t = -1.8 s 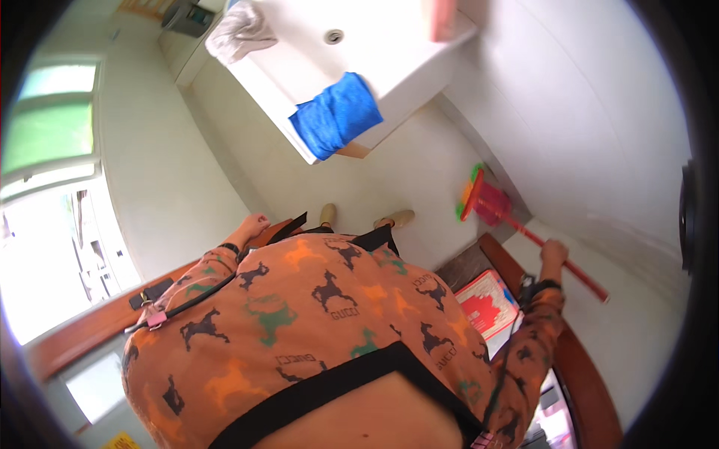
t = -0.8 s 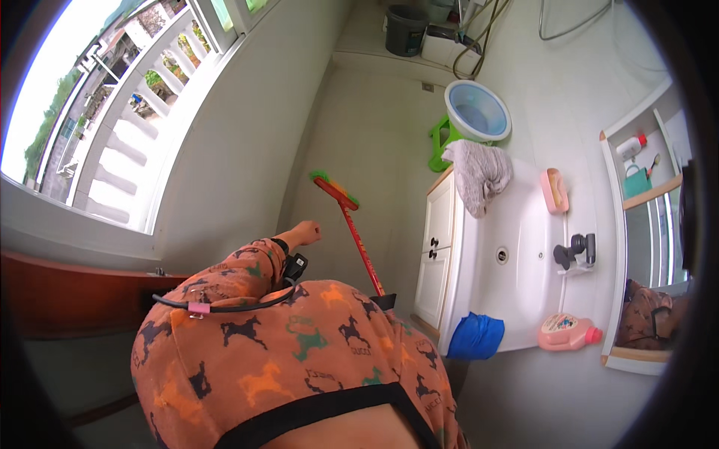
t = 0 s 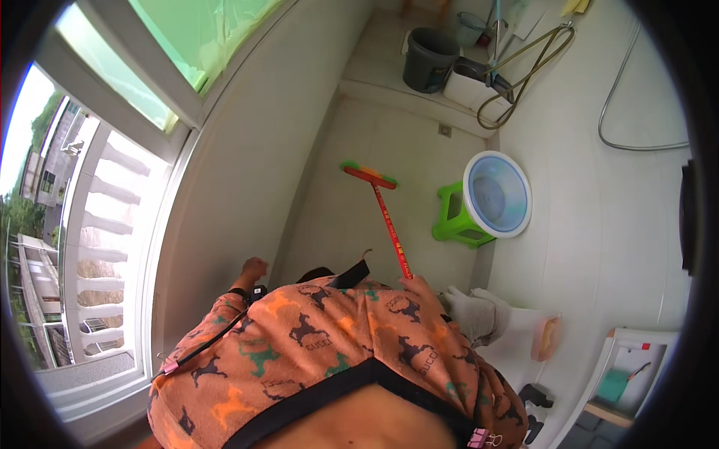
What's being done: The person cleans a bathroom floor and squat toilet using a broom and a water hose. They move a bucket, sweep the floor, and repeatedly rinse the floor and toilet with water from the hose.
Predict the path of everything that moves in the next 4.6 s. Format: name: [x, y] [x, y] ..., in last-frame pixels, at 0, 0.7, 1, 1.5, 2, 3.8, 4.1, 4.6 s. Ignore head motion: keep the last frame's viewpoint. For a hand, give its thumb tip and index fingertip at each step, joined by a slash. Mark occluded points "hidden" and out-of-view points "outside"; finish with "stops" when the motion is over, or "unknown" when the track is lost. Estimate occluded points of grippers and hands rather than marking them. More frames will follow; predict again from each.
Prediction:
red broom with green and orange bristles: [391, 230] [431, 173] [432, 157] [430, 134] [417, 136] [429, 85] [437, 83] [437, 74]
dark gray bucket with teal label: [429, 59] [429, 59] [429, 59] [429, 59] [415, 63] [381, 61] [387, 61] [380, 50]
left hand: [267, 263]/[264, 268] [317, 116]/[315, 120] [362, 91]/[360, 94] [399, 52]/[386, 64] [390, 67]/[384, 72] [386, 57]/[377, 64] [385, 54]/[378, 60] [372, 46]/[365, 53]
right hand: [399, 279]/[406, 281] [428, 210]/[434, 220] [433, 184]/[440, 193] [433, 154]/[437, 165] [414, 141]/[416, 155] [451, 98]/[456, 105] [456, 95]/[461, 103] [453, 85]/[459, 93]

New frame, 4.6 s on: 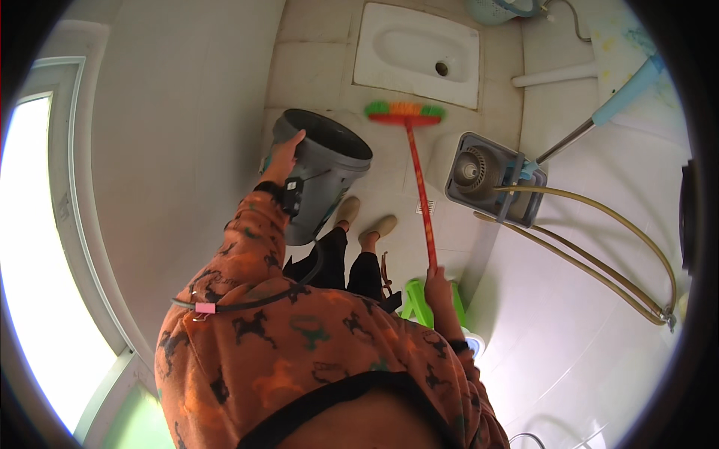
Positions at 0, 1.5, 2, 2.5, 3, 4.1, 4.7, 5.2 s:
red broom with green and orange bristles: [422, 196] [427, 200] [399, 129] [399, 131] [352, 142] [461, 192] [463, 194] [414, 109]
dark gray bucket with teal label: [317, 171] [294, 212] [292, 268] [293, 268] [300, 258] [298, 183] [301, 166] [307, 196]
left hand: [304, 136]/[297, 144] [273, 228]/[270, 232] [284, 288]/[284, 289] [289, 292]/[290, 294] [296, 283]/[295, 285] [339, 131]/[322, 139] [331, 97]/[314, 113] [299, 181]/[289, 190]
right hand: [429, 270]/[436, 273] [462, 255]/[471, 256] [444, 175]/[455, 174] [479, 148]/[492, 145] [432, 149]/[445, 145] [513, 267]/[519, 271] [504, 268]/[510, 273] [459, 161]/[469, 167]

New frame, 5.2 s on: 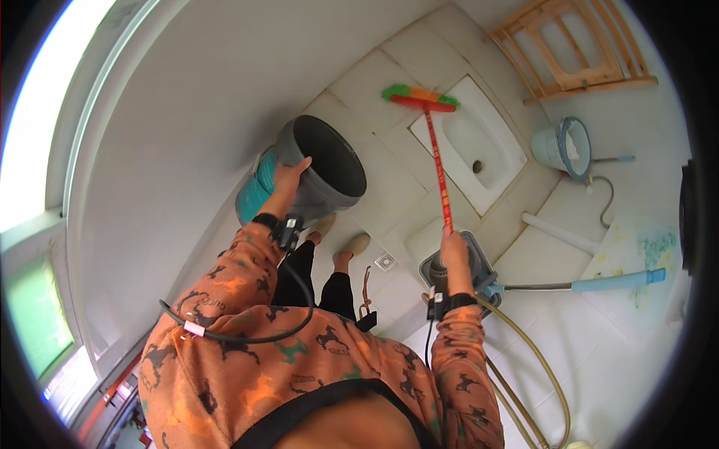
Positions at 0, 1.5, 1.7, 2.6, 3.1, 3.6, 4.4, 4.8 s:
red broom with green and orange bristles: [438, 168] [427, 210] [334, 205] [335, 244] [279, 233] [328, 301] [329, 311] [325, 288]
dark gray bucket with teal label: [306, 174] [245, 226] [241, 235] [228, 267] [217, 282] [224, 274] [236, 251] [235, 255]
left hand: [306, 158]/[290, 162] [222, 253]/[221, 256] [218, 257]/[218, 261] [209, 297]/[210, 298] [202, 313]/[203, 312] [211, 309]/[209, 305] [217, 285]/[216, 283] [219, 279]/[221, 280]
right hand: [446, 232]/[450, 243] [467, 291]/[480, 297] [394, 265]/[410, 267] [381, 302]/[397, 302] [312, 271]/[325, 272] [348, 345]/[361, 349] [343, 359]/[356, 364] [348, 340]/[359, 343]

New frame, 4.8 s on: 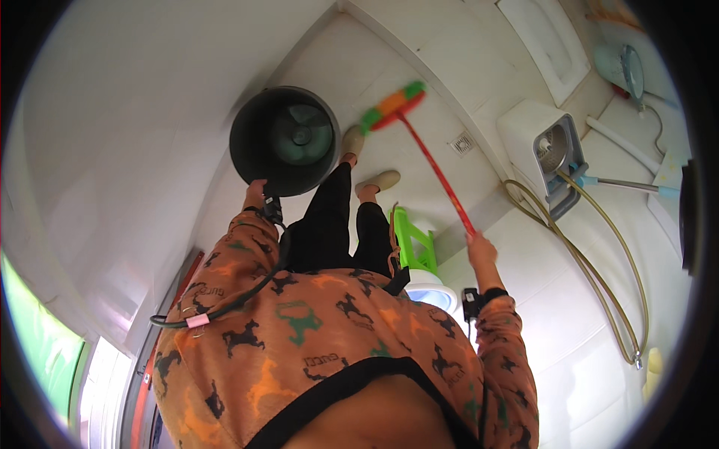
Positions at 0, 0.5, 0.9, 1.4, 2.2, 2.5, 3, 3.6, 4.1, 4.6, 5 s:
red broom with green and orange bristles: [435, 168] [413, 171] [431, 159] [378, 88] [460, 110] [519, 184] [560, 162] [597, 53] [624, 43] hidden hidden
dark gray bucket with teal label: [284, 141] [272, 154] [276, 158] [281, 147] stops
left hand: [265, 176]/[267, 177] [258, 172]/[256, 175] [260, 177]/[247, 169] [263, 191]/[255, 182] [284, 145]/[282, 140] [262, 151]/[263, 142] [402, 76]/[393, 71] [373, 34]/[361, 30] unknown
right hand: [470, 234]/[479, 238] [454, 238]/[464, 243] [463, 219]/[474, 225] [431, 147]/[444, 153] [498, 203]/[504, 209] [534, 250]/[533, 256] [541, 244]/[536, 247] [599, 117]/[592, 124] [651, 106]/[647, 119] unknown

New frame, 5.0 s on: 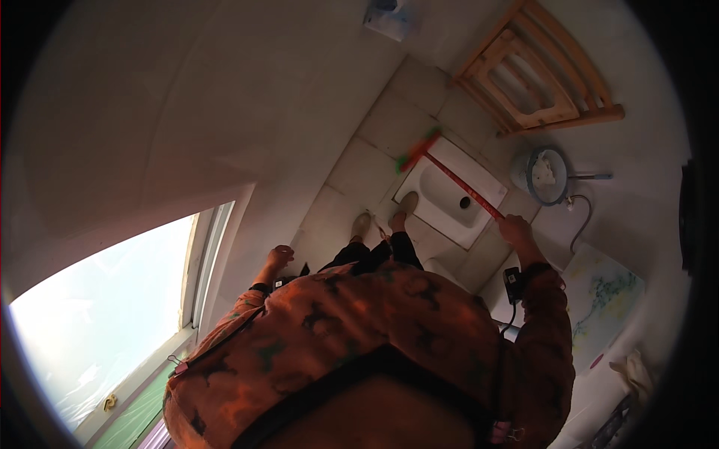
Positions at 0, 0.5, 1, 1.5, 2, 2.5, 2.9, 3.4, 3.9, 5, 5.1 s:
red broom with green and orange bristles: [463, 185] [458, 165] [450, 92] [488, 176] [460, 153] [421, 145] [450, 204] [394, 236] [415, 276] [437, 306] [438, 311]
left hand: [292, 249]/[292, 248] [259, 201]/[252, 189] [190, 115]/[170, 111] [181, 136]/[162, 131] [187, 131]/[166, 126] [189, 127]/[169, 123] [190, 122]/[175, 114] [192, 141]/[187, 133] [396, 273]/[416, 265] [442, 304]/[440, 300] [440, 311]/[438, 307]
right hand: [496, 219]/[502, 221] [496, 196]/[502, 197] [480, 106]/[489, 113] [527, 201]/[537, 205] [494, 186]/[502, 193] [464, 177]/[471, 181] [473, 246]/[480, 251] [412, 273]/[418, 282] [407, 294]/[412, 290] [467, 365]/[469, 364] [479, 358]/[483, 357]

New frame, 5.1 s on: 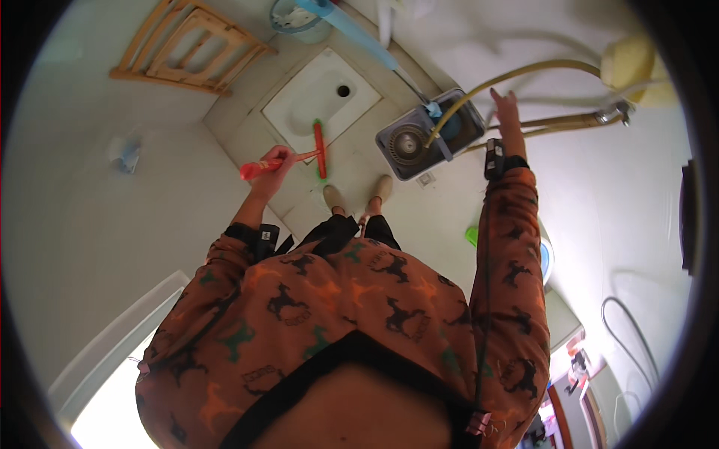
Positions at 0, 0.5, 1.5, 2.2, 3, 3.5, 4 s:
red broom with green and orange bristles: [297, 158] [258, 177] [276, 151] [260, 126] [256, 153] [229, 192] [252, 265]
yellowish rubber water hose: [506, 76] [467, 105] [423, 92] [384, 90] [281, 145] [316, 143] [348, 154]
metal tap handle: [624, 113] [624, 113] [624, 113] [654, 139] [653, 156] stops
left hand: [294, 156]/[291, 158] [247, 174]/[253, 179] [250, 112]/[255, 113] [256, 99]/[259, 103] [262, 124]/[258, 127] [224, 191]/[233, 171] [259, 283]/[261, 271]
right hand: [491, 95]/[497, 88] [433, 110]/[433, 113] [546, 130]/[560, 127] [658, 131]/[668, 127] [279, 152]/[280, 129] [275, 135]/[285, 125] [293, 153]/[301, 142]

